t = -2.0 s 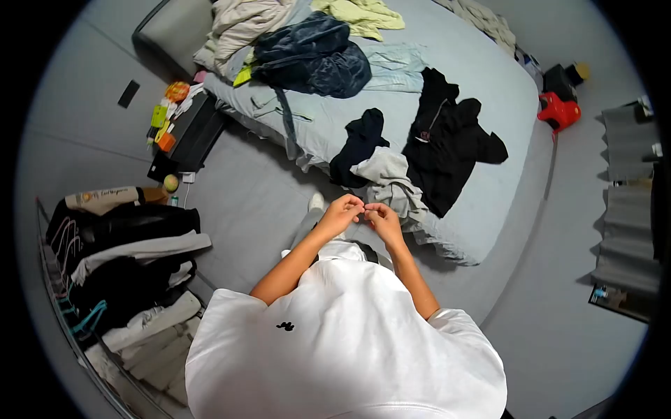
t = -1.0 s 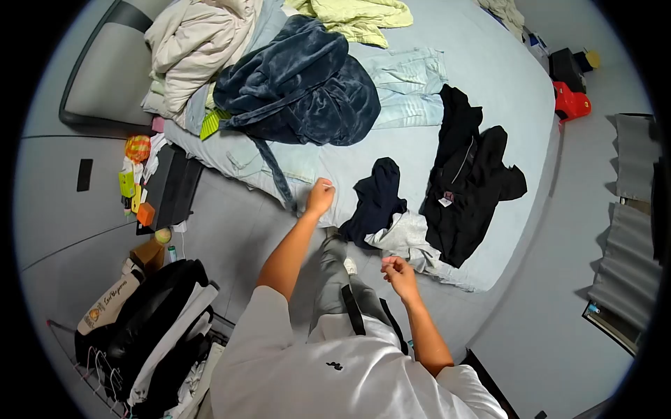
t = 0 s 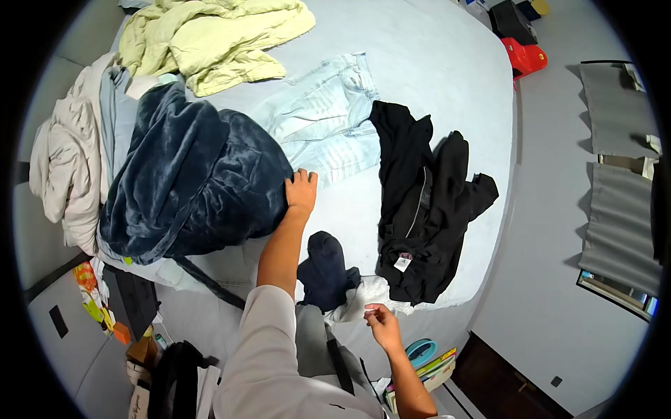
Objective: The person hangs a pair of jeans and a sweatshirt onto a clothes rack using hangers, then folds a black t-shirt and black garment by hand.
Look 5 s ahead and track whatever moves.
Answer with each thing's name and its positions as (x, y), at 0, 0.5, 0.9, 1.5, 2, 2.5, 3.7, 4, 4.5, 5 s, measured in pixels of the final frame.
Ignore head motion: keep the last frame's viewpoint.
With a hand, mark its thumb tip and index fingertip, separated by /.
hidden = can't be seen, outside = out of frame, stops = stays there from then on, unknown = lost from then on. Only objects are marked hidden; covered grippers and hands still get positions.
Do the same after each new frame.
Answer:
light blue jeans: (323, 120) (326, 168) (315, 312) outside outside outside outside outside outside outside
left hand: (310, 189)/(309, 174) (312, 245)/(309, 239) (340, 379)/(338, 371) outside outside outside outside outside outside outside
right hand: (368, 315)/(366, 308) (352, 306)/(342, 307) (361, 289)/(324, 286) outside outside outside unknown

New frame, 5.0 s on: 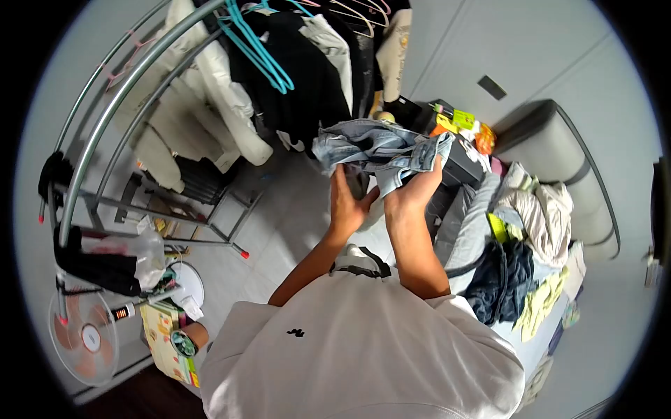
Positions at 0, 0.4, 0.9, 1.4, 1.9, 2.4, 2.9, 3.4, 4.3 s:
light blue jeans: (377, 150) (417, 199) (390, 220) (387, 215) (391, 216) (391, 223) (383, 239) (384, 239) (415, 211)
left hand: (374, 188)/(343, 161) (379, 199)/(383, 189) (379, 210)/(401, 201) (377, 198)/(391, 191) (377, 199)/(393, 193) (379, 209)/(389, 205) (365, 229)/(374, 225) (354, 235)/(359, 235) (409, 223)/(403, 221)
right hand: (431, 148)/(419, 133) (453, 196)/(447, 186) (416, 208)/(421, 193) (402, 208)/(407, 208) (402, 206)/(406, 206) (415, 209)/(416, 209) (409, 221)/(411, 222) (414, 218)/(417, 218) (435, 213)/(442, 207)

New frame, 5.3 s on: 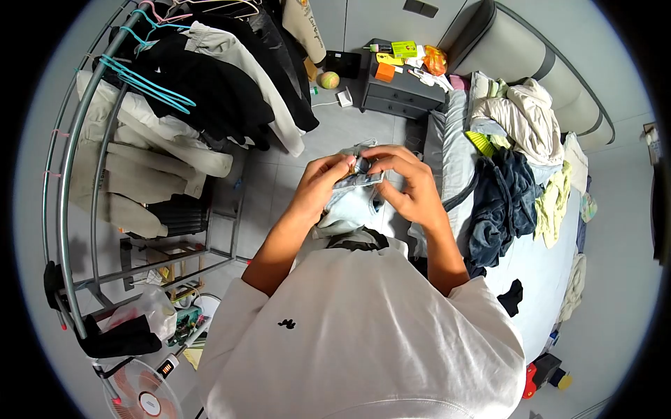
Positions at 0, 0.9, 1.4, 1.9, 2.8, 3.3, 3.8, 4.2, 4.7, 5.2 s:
light blue jeans: (352, 199) (364, 196) (368, 199) (364, 215) (350, 215) (334, 183) (308, 161) (286, 178) (287, 224) (243, 190)
left hand: (347, 160)/(357, 165) (358, 165)/(358, 160) (365, 168)/(361, 163) (359, 175)/(351, 183) (350, 179)/(339, 175) (338, 128)/(332, 101) (252, 119)/(246, 116) (229, 163)/(208, 160) (260, 192)/(228, 169) (150, 213)/(146, 211)
right hand: (381, 181)/(375, 171) (384, 169)/(391, 163) (380, 171)/(381, 162) (367, 185)/(373, 179) (370, 166)/(363, 170) (344, 118)/(341, 109) (330, 124)/(334, 114) (314, 116)/(309, 109) (247, 191)/(235, 178) (304, 161)/(290, 142)

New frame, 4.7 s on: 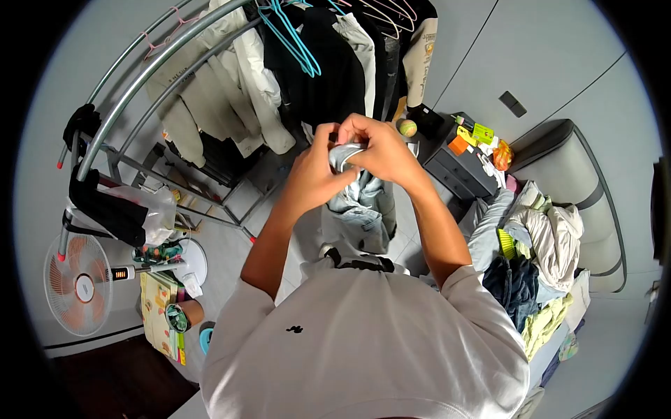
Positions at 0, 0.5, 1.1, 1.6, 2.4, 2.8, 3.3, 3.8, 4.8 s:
light blue jeans: (359, 201) (328, 161) (319, 161) (289, 162) (257, 161) (255, 153) (256, 161) (257, 160) (250, 200)
turquoise plastic hanger: (287, 42) (287, 42) (287, 42) (287, 42) (287, 42) (287, 42) (287, 42) (287, 42) (281, 27)
left hand: (352, 166)/(339, 134) (251, 120)/(250, 116) (257, 152)/(237, 144) (186, 154)/(182, 138) (173, 144)/(169, 134) (155, 143)/(156, 133) (154, 145)/(162, 133) (159, 150)/(169, 143) (185, 173)/(192, 164)
right hand: (346, 157)/(344, 142) (377, 172)/(375, 152) (365, 90)/(360, 86) (377, 101)/(369, 93) (334, 65)/(325, 64) (330, 61)/(322, 55) (326, 65)/(321, 62) (327, 70)/(322, 70) (300, 38)/(303, 50)

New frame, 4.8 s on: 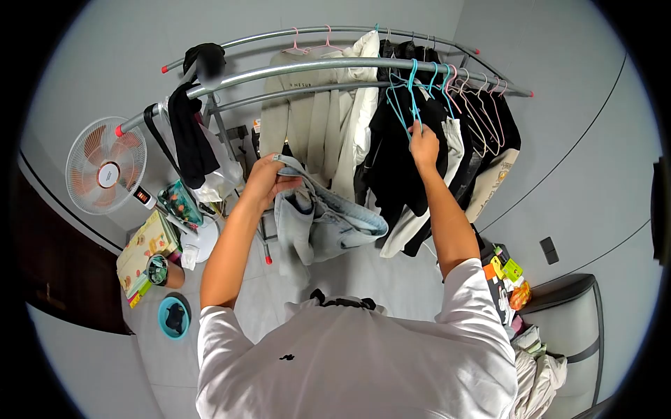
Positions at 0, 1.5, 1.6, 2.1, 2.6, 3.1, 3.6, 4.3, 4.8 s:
light blue jeans: (320, 218) (325, 210) (323, 208) (306, 207) (304, 209) (302, 217) (296, 224) (298, 229) (300, 236)
turquoise plastic hanger: (405, 103) (387, 217) (381, 223) (377, 193) (355, 192) (352, 180) (345, 199) (349, 203) (341, 208)
left hand: (285, 162)/(294, 161) (300, 151)/(298, 159) (300, 152)/(296, 160) (281, 147)/(286, 150) (282, 152)/(293, 154) (276, 144)/(300, 147) (294, 155)/(303, 164) (271, 191)/(276, 146) (276, 198)/(279, 149)
right hand: (418, 121)/(414, 132) (403, 208)/(391, 215) (399, 212)/(387, 222) (402, 188)/(389, 198) (386, 189)/(376, 198) (384, 173)/(381, 185) (375, 191)/(372, 200) (386, 200)/(381, 207) (378, 204)/(375, 210)

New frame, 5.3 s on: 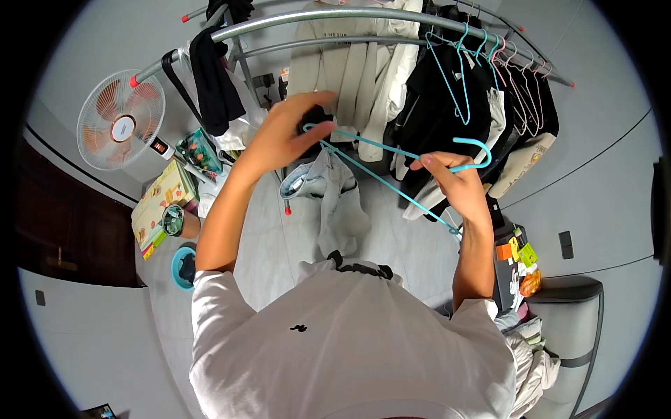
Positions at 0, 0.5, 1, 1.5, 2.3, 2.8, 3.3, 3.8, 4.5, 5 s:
light blue jeans: (333, 194) (323, 192) (326, 200) (339, 201) (331, 171) (331, 173) (327, 178) (328, 166) (326, 179) (375, 191)
turquoise plastic hanger: (398, 166) (422, 110) (456, 122) (427, 91) (353, 62) (338, 59) (329, 67) (328, 69) (333, 91) (408, 105)
left hand: (331, 121)/(335, 88) (333, 104)/(316, 112) (362, 113)/(331, 133) (338, 95)/(313, 115) (264, 64)/(241, 78) (239, 64)/(220, 80) (233, 74)/(215, 91) (224, 79)/(205, 95) (233, 90)/(216, 108) (329, 73)/(314, 71)
right hand: (426, 158)/(416, 168) (542, 166)/(529, 156) (342, 182)/(319, 167) (333, 187)/(334, 165) (403, 180)/(407, 166) (415, 173)/(428, 165) (424, 150)/(433, 141) (435, 118)/(434, 122) (419, 153)/(419, 148) (493, 154)/(495, 183)

